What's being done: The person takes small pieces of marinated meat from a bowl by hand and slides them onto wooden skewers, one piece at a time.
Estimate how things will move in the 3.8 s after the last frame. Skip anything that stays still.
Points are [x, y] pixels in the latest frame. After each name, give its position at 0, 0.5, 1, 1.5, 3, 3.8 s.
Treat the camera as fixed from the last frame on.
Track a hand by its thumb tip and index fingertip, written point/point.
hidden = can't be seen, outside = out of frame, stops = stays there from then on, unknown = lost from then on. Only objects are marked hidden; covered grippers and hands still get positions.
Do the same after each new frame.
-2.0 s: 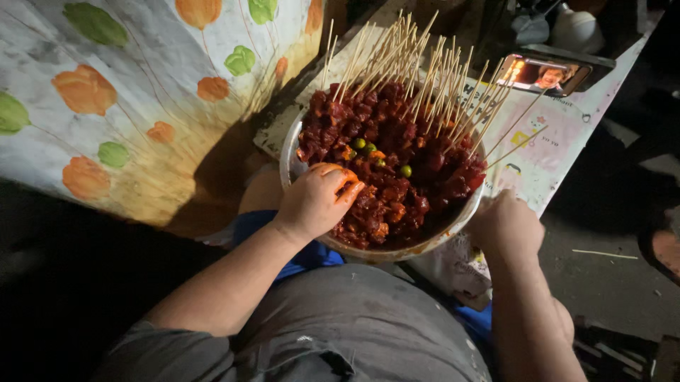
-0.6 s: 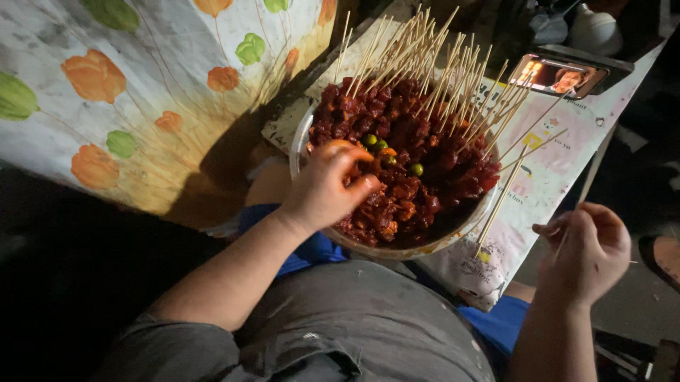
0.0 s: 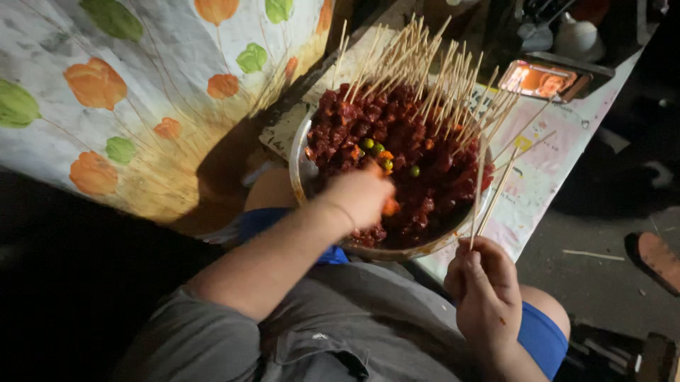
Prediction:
wooden skewer: [477, 195] [482, 195] [480, 195] [472, 193] [440, 198] [419, 207]
dark red marinated meat chunk: hidden hidden hidden hidden [358, 171] [370, 160]
left hand: [376, 205]/[383, 202] [410, 230]/[433, 223] [350, 221]/[366, 187] [399, 191]/[403, 151] [367, 186]/[360, 176] [380, 168]/[383, 156]
right hand: [475, 256]/[468, 242] [473, 257]/[465, 245] [475, 256]/[466, 245] [469, 255]/[462, 244] [450, 257]/[441, 246] [434, 259]/[424, 255]

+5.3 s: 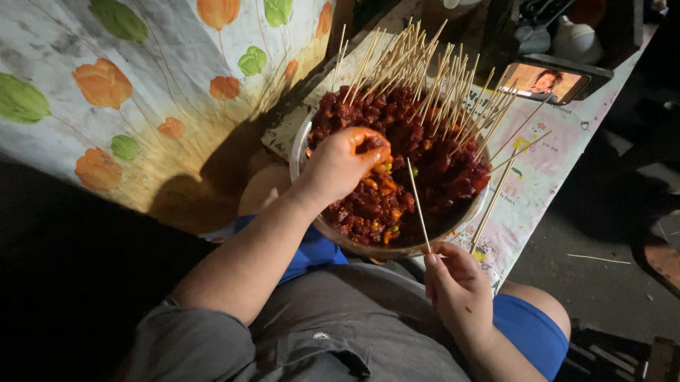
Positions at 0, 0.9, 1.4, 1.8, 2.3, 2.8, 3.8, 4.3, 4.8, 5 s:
wooden skewer: [419, 207] [407, 213] [408, 213] [414, 212] [413, 215] [411, 218] [408, 223] [417, 219] stops
dark red marinated meat chunk: [373, 144] [383, 158] [382, 163] [387, 166] [390, 170] [386, 175] [385, 184] [407, 183] [406, 188] [407, 194]
left hand: [386, 152]/[385, 145] [391, 151]/[396, 147] [386, 149]/[392, 148] [387, 152]/[393, 152] [383, 146]/[395, 147] [397, 168]/[403, 168] [389, 173]/[393, 167] [395, 167]/[416, 165] [392, 166]/[415, 172] [404, 176]/[423, 181]
right hand: [433, 256]/[428, 249] [420, 262]/[419, 255] [423, 263]/[424, 254] [424, 260]/[427, 253] [424, 263]/[425, 256] [424, 267]/[426, 260] [421, 270]/[423, 264] [428, 266]/[428, 259] stops

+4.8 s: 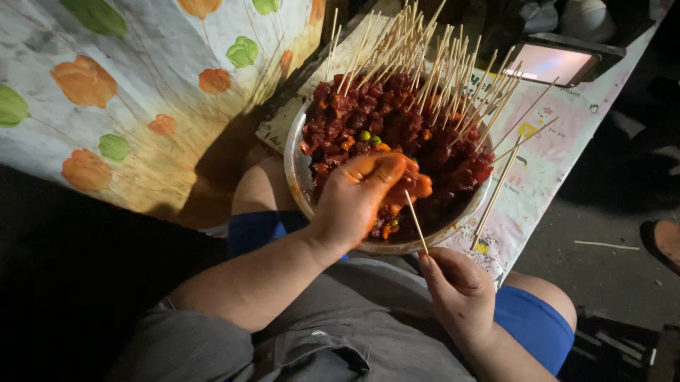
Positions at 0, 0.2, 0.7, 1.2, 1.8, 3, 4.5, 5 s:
wooden skewer: [415, 219] [418, 217] [426, 206] [434, 201] [438, 202] [420, 209] [407, 220] [404, 217]
dark red marinated meat chunk: [405, 185] [407, 190] [422, 194] [430, 193] [434, 194] [416, 203] [404, 212] [401, 212]
dark red marinated meat chunk: hidden hidden hidden hidden hidden [373, 164] [387, 157] [369, 143]
left hand: [391, 161]/[414, 167] [403, 172]/[422, 177] [432, 203]/[440, 194] [366, 165]/[368, 146] [376, 202]/[370, 194] [380, 168]/[391, 156] [385, 159]/[394, 156] [356, 135]/[370, 133]
right hand: [424, 263]/[427, 256] [425, 261]/[427, 257] [432, 258]/[432, 253] [446, 259]/[439, 248] [447, 260]/[441, 258] [437, 266]/[431, 261] [424, 270]/[422, 261] [425, 272]/[423, 264]

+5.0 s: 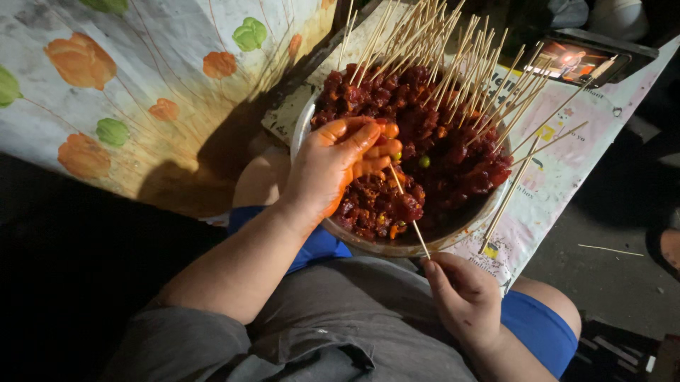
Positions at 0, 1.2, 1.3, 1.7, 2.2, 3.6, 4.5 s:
wooden skewer: [410, 212] [413, 216] [414, 217] [418, 216] [424, 216] [424, 218] [434, 218]
dark red marinated meat chunk: [408, 207] [410, 209] [411, 209] [415, 207] [419, 206] [421, 210] [430, 209]
dark red marinated meat chunk: [380, 135] [397, 150] [398, 149] [402, 151] [406, 165] [405, 175] [425, 181]
left hand: [368, 125]/[381, 124] [397, 160]/[405, 151] [396, 161]/[403, 153] [394, 156]/[409, 152] [391, 153]/[407, 140] [399, 160]/[409, 155] [424, 183]/[437, 171]

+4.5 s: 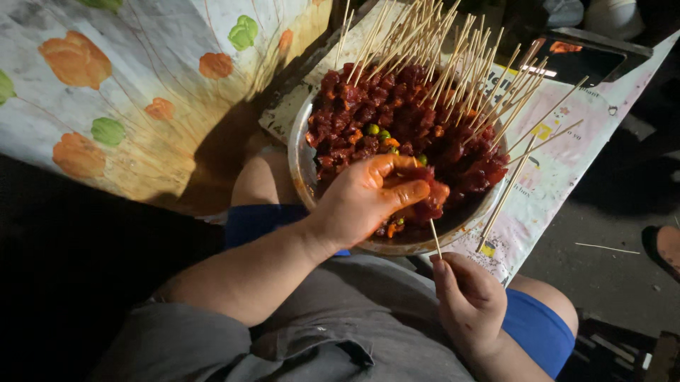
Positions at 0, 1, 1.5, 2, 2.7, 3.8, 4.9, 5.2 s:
wooden skewer: [431, 218] [425, 201] [424, 203] [437, 199] [440, 197] [438, 199] [451, 198] [447, 198]
dark red marinated meat chunk: [427, 209] [427, 211] [423, 220] [435, 219] [440, 220] [439, 221] [450, 222] [447, 222]
dark red marinated meat chunk: [422, 181] [419, 167] [419, 170] [436, 196] [440, 196] [438, 196] [451, 197] [447, 198]
small red meat scrap: hidden hidden hidden hidden hidden [368, 150] [386, 158] [376, 155]
left hand: [421, 184]/[434, 172] [431, 197]/[443, 203] [408, 155]/[428, 162] [395, 156]/[407, 136] [338, 197]/[338, 195] [383, 159]/[384, 150] [393, 169]/[400, 156] [391, 158]/[397, 145]
right hand: [439, 265]/[436, 260] [431, 263]/[431, 259] [434, 262]/[434, 257] [444, 263]/[439, 255] [448, 265]/[441, 256] stops

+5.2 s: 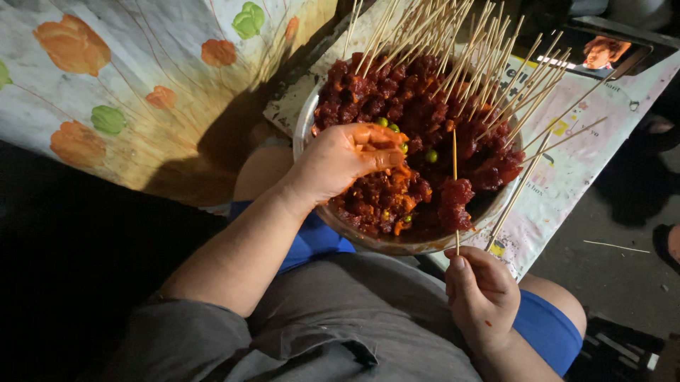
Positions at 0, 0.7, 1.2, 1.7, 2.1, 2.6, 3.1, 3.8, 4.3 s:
wooden skewer: [456, 193] [449, 192] [451, 193] [452, 193] [453, 193] [452, 193] [428, 199] [420, 206] [415, 207]
dark red marinated meat chunk: [455, 218] [448, 216] [451, 217] [452, 218] [453, 217] [453, 217] [432, 221] [425, 222] [421, 224]
dark red marinated meat chunk: [456, 193] [448, 190] [451, 191] [452, 193] [453, 192] [452, 192] [427, 197] [419, 197] [415, 202]
small orange-coated meat piece: hidden hidden hidden hidden [373, 165] [378, 155] [372, 137] [396, 154] [392, 145]
left hand: [399, 152]/[405, 138] [373, 158]/[375, 138] [385, 175]/[379, 166] [391, 180]/[387, 176] [374, 172]/[383, 162] [389, 160]/[398, 148] [371, 132]/[377, 115] [391, 146]/[405, 136] [383, 132]/[394, 130]
right hand: [458, 262]/[452, 255] [456, 260]/[450, 250] [458, 261]/[452, 253] [459, 262]/[453, 254] [458, 261]/[452, 254] [459, 261]/[453, 253] [445, 262]/[440, 255] [438, 263]/[434, 253] [435, 265]/[434, 254]

